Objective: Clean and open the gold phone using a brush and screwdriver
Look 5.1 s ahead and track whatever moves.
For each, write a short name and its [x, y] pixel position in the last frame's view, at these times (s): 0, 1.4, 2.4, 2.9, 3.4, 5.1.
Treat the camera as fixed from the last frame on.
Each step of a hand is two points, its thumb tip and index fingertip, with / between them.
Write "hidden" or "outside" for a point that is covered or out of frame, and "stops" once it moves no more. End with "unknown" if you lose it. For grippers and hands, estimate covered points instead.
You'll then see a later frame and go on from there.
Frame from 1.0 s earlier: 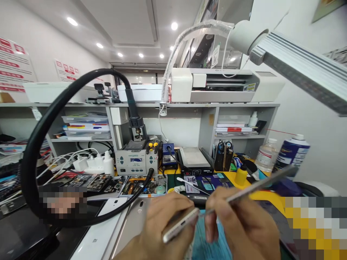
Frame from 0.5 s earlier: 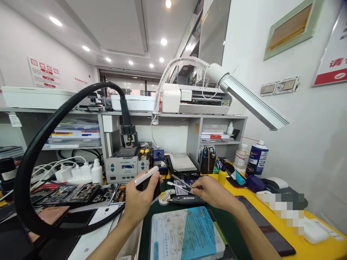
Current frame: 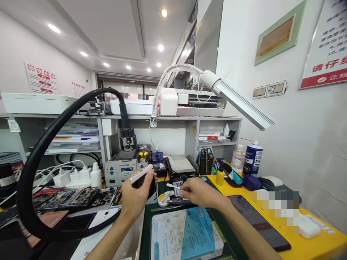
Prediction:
gold phone: [142, 178] [154, 187] [168, 196] [167, 197] [165, 196] [160, 197]
brush with white head and dark handle: [181, 188] [185, 191] hidden hidden [200, 202] hidden
left hand: [153, 171]/[155, 174] [165, 179]/[164, 181] [177, 194]/[180, 195] [174, 196]/[181, 187] [170, 194]/[177, 186] [164, 193]/[170, 184]
right hand: [181, 198]/[184, 196] [187, 193]/[187, 188] unknown

